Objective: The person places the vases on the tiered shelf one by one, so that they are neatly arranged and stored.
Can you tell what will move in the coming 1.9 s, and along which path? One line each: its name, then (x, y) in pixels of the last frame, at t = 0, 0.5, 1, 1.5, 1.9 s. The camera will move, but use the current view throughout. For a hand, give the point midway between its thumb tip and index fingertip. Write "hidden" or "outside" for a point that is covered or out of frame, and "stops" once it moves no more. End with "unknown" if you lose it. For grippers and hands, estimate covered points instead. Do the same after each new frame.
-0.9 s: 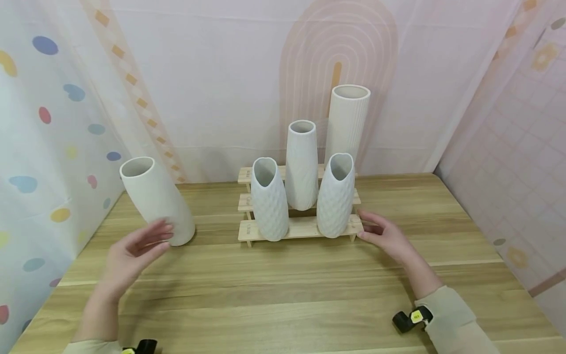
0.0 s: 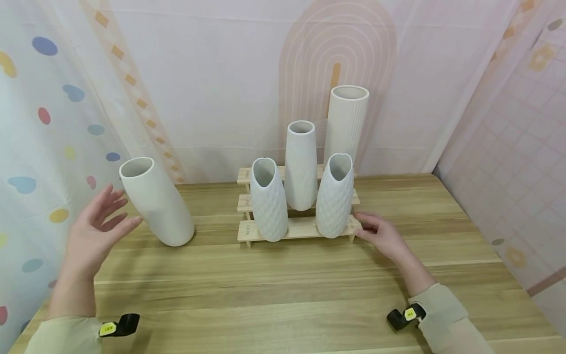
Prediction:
tall white ribbed vase: (157, 201) (157, 201) (157, 202) (162, 188) (171, 142)
left hand: (117, 203) (147, 197) (147, 196) (154, 183) (165, 142)

